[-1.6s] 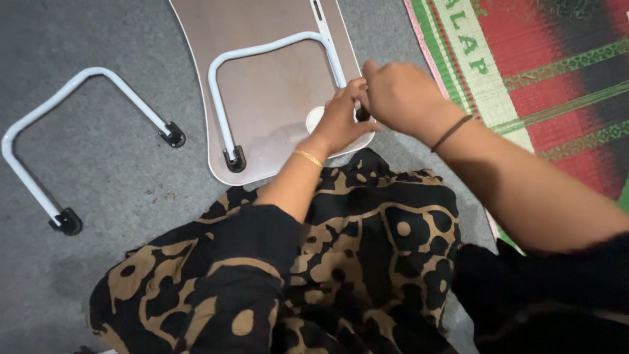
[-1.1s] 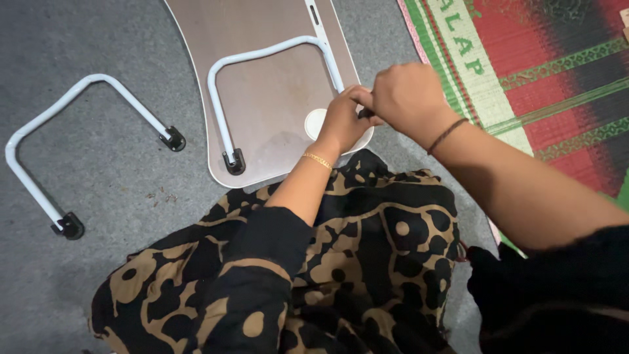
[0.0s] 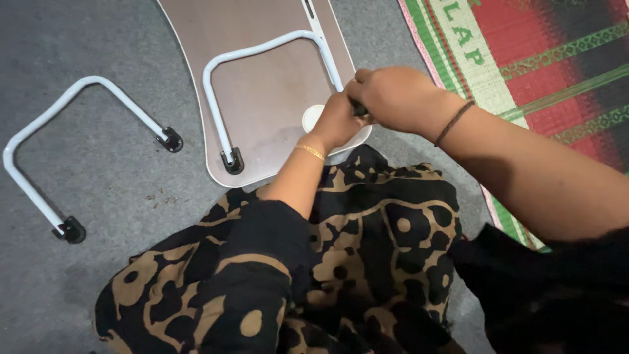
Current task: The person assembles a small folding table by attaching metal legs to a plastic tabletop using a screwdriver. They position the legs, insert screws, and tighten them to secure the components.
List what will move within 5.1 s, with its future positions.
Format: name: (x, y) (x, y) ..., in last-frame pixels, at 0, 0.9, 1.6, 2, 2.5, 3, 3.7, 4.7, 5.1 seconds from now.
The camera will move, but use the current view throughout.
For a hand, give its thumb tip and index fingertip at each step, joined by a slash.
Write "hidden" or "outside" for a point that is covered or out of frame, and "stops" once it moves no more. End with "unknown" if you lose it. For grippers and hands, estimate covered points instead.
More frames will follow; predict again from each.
black-handled screwdriver: (359, 108) (359, 112) (359, 111) (362, 114) (364, 113) (359, 119) (357, 122) (371, 119) (384, 118)
left hand: (375, 120)/(368, 98) (383, 117)/(369, 83) (386, 109)/(372, 93) (384, 112)/(375, 93) (381, 125)/(376, 94) (372, 127)/(367, 112) (383, 123)/(371, 107) (162, 173)/(153, 168) (160, 173)/(158, 171)
right hand: (358, 117)/(361, 94) (354, 119)/(364, 95) (355, 96)/(368, 89) (365, 107)/(362, 96) (369, 118)/(375, 98) (361, 118)/(362, 107) (362, 118)/(359, 105) (388, 116)/(397, 113) (387, 123)/(414, 108)

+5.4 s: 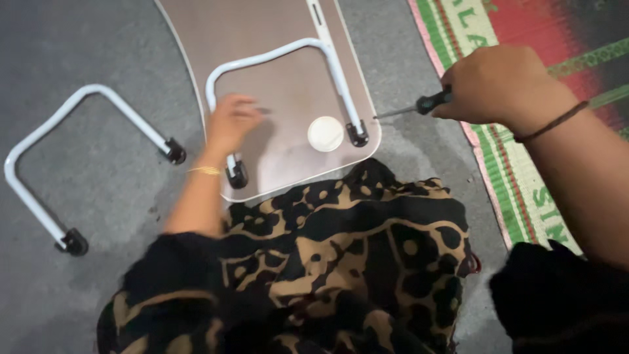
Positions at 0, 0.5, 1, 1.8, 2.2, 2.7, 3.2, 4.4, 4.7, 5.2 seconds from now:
black-handled screwdriver: (423, 105) (430, 114) (426, 111) (421, 107) (406, 109) (401, 109) (395, 112) (396, 106) stops
small dark screw: (263, 111) (316, 119) (365, 126) (362, 124) (362, 129) (360, 129) hidden hidden hidden hidden
left hand: (258, 118)/(251, 104) (361, 119)/(361, 113) (359, 118)/(363, 114) (359, 118)/(360, 108) (355, 115)/(364, 107) (356, 113)/(365, 108) (356, 118)/(365, 107) (357, 123)/(363, 123) (356, 123)/(361, 124) (357, 118)/(357, 118)
right hand: (439, 114)/(459, 95) (446, 125)/(457, 110) (442, 123)/(453, 107) (448, 105)/(447, 103) (431, 101)/(432, 105) (427, 101)/(429, 104) (418, 102)/(423, 105) (417, 97)/(420, 101) stops

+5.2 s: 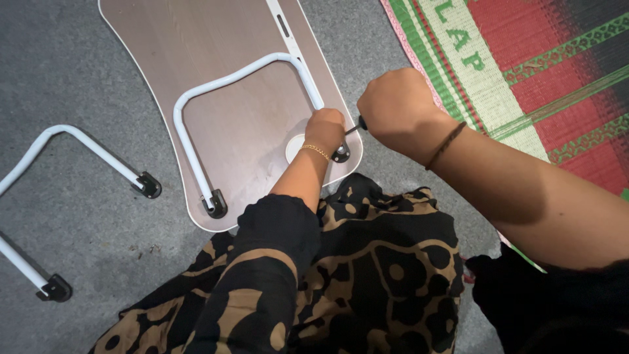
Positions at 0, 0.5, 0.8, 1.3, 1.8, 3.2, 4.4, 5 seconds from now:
black-handled screwdriver: (361, 123) (361, 122) (358, 127) (363, 124) hidden (349, 112) (349, 109) (350, 104)
left hand: (336, 127)/(337, 127) (335, 132)/(335, 130) (337, 133)/(337, 131) (334, 135)/(335, 132) (384, 139)/(365, 104) (374, 118)/(360, 83) (366, 114)/(353, 80) (358, 113)/(353, 90)
right hand: (381, 112)/(386, 115) (380, 112)/(386, 116) (371, 118)/(377, 120) (380, 118)/(385, 113) (364, 119)/(366, 83) (338, 96)/(368, 94) (347, 115)/(344, 99) (341, 91)/(374, 89)

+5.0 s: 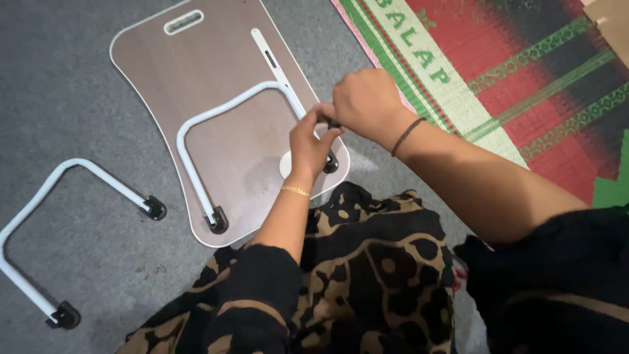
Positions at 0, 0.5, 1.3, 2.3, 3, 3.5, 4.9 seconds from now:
black-handled screwdriver: (333, 123) (335, 108) (327, 116) (333, 140) (316, 131) (317, 126) hidden
left hand: (341, 131)/(334, 110) (345, 131)/(337, 117) (338, 133)/(331, 116) (356, 158)/(359, 130) (344, 142)/(335, 139) (339, 133)/(332, 120) (338, 129)/(333, 121)
right hand: (323, 111)/(353, 107) (325, 126)/(355, 96) (318, 126)/(350, 112) (346, 152)/(347, 142) (310, 157)/(298, 111) (319, 138)/(313, 113) (281, 125)/(317, 135)

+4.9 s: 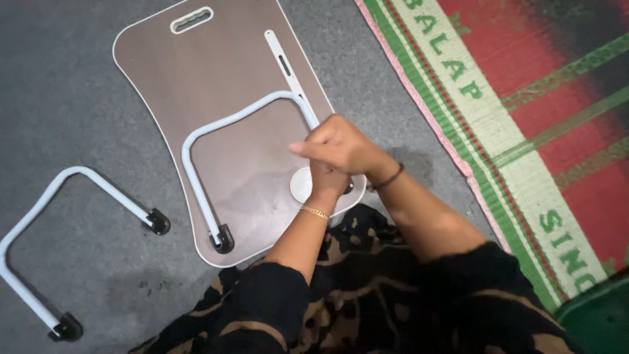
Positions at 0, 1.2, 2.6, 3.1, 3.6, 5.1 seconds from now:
black-handled screwdriver: hidden hidden (228, 210) (183, 210) (181, 212) (187, 192)
small dark screw: hidden hidden hidden (170, 243) (210, 205) hidden
left hand: (350, 147)/(345, 137) (369, 155)/(366, 134) (178, 246)/(178, 244) (176, 245)/(173, 241) (204, 199)/(207, 185) (219, 180)/(190, 155)
right hand: (295, 147)/(330, 158) (338, 117)/(338, 144) (216, 158)/(251, 181) (162, 161)/(198, 182) (151, 166)/(191, 186) (140, 181)/(155, 182)

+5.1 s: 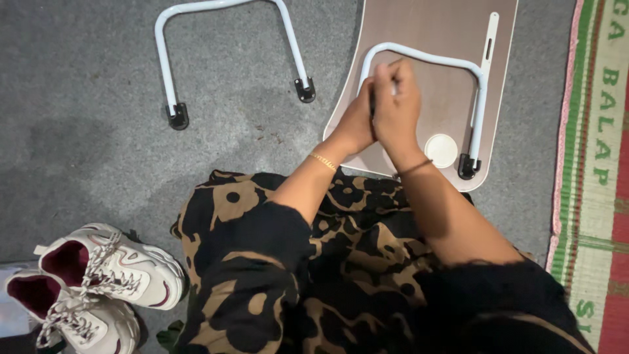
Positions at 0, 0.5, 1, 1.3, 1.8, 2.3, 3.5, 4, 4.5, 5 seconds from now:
black-handled screwdriver: (372, 103) (377, 110) (367, 109) (367, 101) (373, 98) (370, 98) (363, 101) (357, 112) (366, 103) (365, 105)
left hand: (389, 115)/(387, 77) (397, 122)/(389, 93) (387, 119)/(377, 86) (389, 111)/(381, 80) (393, 119)/(386, 104) (395, 116)/(392, 85) (383, 120)/(375, 91) (372, 121)/(368, 97) (381, 117)/(379, 89) (373, 116)/(378, 91)
right hand: (379, 64)/(381, 75) (365, 87)/(408, 94) (359, 92)/(396, 100) (362, 130)/(380, 78) (357, 118)/(395, 86) (352, 110)/(393, 101) (354, 113)/(373, 95) (364, 126)/(370, 104) (360, 116)/(376, 97) (364, 126)/(381, 99)

